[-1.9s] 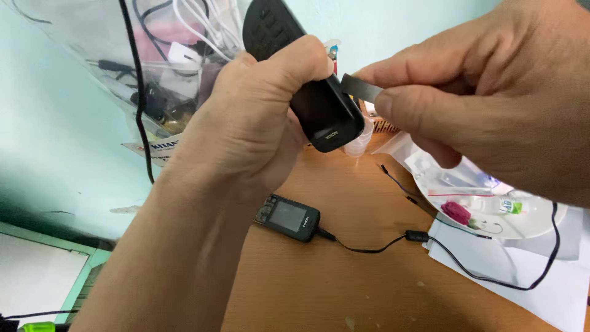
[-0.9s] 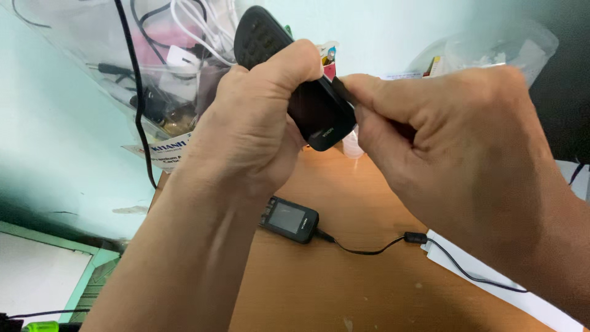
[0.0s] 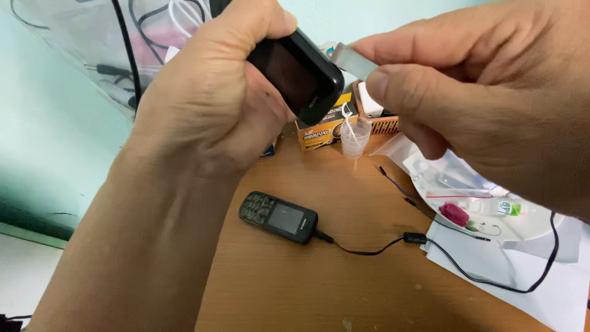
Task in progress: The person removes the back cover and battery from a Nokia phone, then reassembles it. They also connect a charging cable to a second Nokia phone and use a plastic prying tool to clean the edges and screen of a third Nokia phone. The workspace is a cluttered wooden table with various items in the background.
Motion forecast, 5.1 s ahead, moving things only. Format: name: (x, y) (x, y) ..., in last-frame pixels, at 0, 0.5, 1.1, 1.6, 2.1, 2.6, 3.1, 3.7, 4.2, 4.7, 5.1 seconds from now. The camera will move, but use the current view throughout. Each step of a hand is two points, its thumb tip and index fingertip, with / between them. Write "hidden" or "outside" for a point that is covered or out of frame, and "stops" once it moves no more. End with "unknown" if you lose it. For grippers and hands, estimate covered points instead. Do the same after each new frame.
black Nokia phone: (275, 51) (286, 63) (273, 82) (278, 102) (273, 85) (278, 81) (281, 73) (278, 73) (286, 105) (288, 97) (292, 107)
flat grey prying tool: (356, 63) (349, 101) (334, 108) (327, 118) (345, 71) (347, 78) (348, 54) (353, 84) (346, 96) (351, 109) (343, 110)
left hand: (285, 9)/(291, 18) (314, 48)/(295, 65) (290, 63)/(297, 71) (294, 83)/(296, 85) (289, 39)/(303, 58) (305, 126)/(326, 121) (317, 104)/(305, 69) (279, 36)/(283, 41) (282, 52)/(292, 74) (309, 42)/(312, 50) (280, 86)/(297, 95)
right hand: (379, 81)/(353, 69) (377, 115)/(350, 111) (359, 124)/(343, 133) (352, 141)/(342, 130) (369, 85)/(341, 75) (367, 96)/(338, 79) (364, 73)/(330, 60) (367, 105)/(349, 96) (368, 114)/(341, 89) (373, 130)/(347, 104) (365, 135)/(344, 105)

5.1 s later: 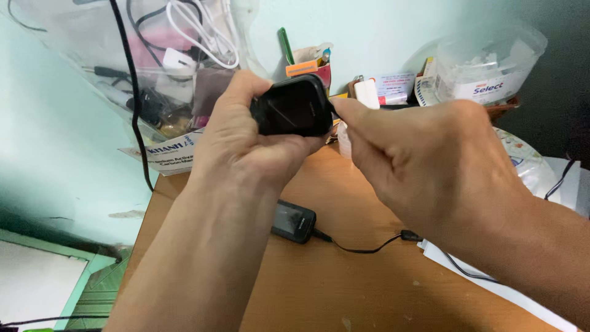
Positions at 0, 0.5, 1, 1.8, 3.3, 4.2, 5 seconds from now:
black Nokia phone: (284, 107) (273, 94) (272, 109) (296, 186) (308, 172) (301, 161) (300, 120)
flat grey prying tool: (336, 111) (353, 132) (369, 146) (356, 137) (365, 134) (372, 147) (363, 47)
left hand: (272, 85)/(289, 94) (267, 54)/(283, 75) (267, 91)/(255, 101) (345, 180)/(319, 172) (349, 172)/(344, 153) (338, 155)/(334, 136) (337, 80)/(339, 80)
right hand: (358, 136)/(337, 105) (343, 131)/(364, 175) (366, 130)/(363, 165) (369, 133)/(376, 168) (386, 144)/(377, 149) (381, 141)/(366, 168) (396, 47)/(385, 94)

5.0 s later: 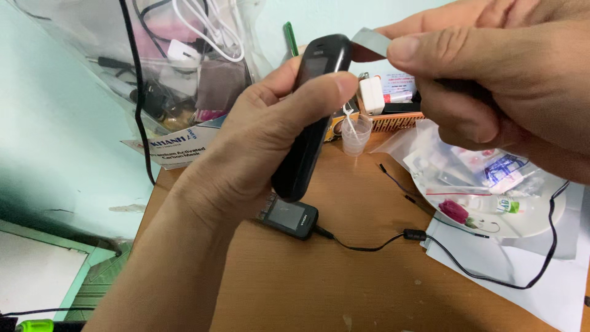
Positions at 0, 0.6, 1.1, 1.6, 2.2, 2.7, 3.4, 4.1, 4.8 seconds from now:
black Nokia phone: (312, 118) (311, 102) (311, 116) (321, 149) (324, 152) (324, 143) (325, 131) (326, 136) (323, 142)
flat grey prying tool: (378, 44) (392, 72) (374, 106) (387, 107) (376, 116) (377, 81) (380, 63) (378, 68) (380, 90)
left hand: (351, 78)/(352, 78) (348, 127)/(355, 51) (344, 146)/(350, 119) (362, 149)/(357, 132) (363, 150)/(358, 134) (350, 97)/(348, 114) (359, 93)/(366, 97) (358, 98)/(364, 102) (364, 119)/(358, 120)
right hand: (412, 45)/(398, 93) (402, 69)/(391, 90) (406, 127)/(392, 111) (399, 100)/(397, 133) (394, 134)/(379, 119) (397, 77)/(382, 121) (398, 63)/(376, 84) (406, 72)/(379, 93) (395, 102)/(380, 119)

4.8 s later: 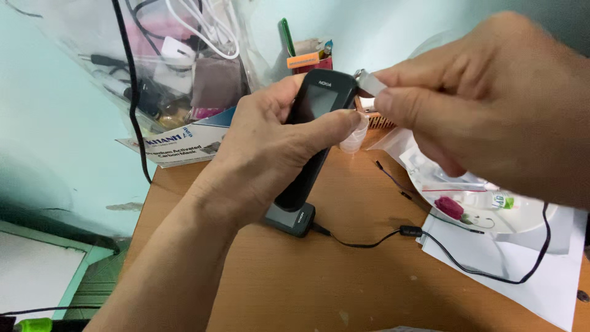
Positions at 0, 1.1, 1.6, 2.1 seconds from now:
black Nokia phone: (315, 138) (328, 62) (320, 88) (324, 96)
flat grey prying tool: (372, 85) (383, 34) (373, 71) (371, 79)
left hand: (357, 115)/(351, 115) (361, 109)/(361, 13) (344, 136)/(357, 62) (348, 138)/(352, 69)
right hand: (388, 97)/(373, 114) (408, 40)/(383, 35) (392, 89)/(379, 84) (386, 92)/(370, 83)

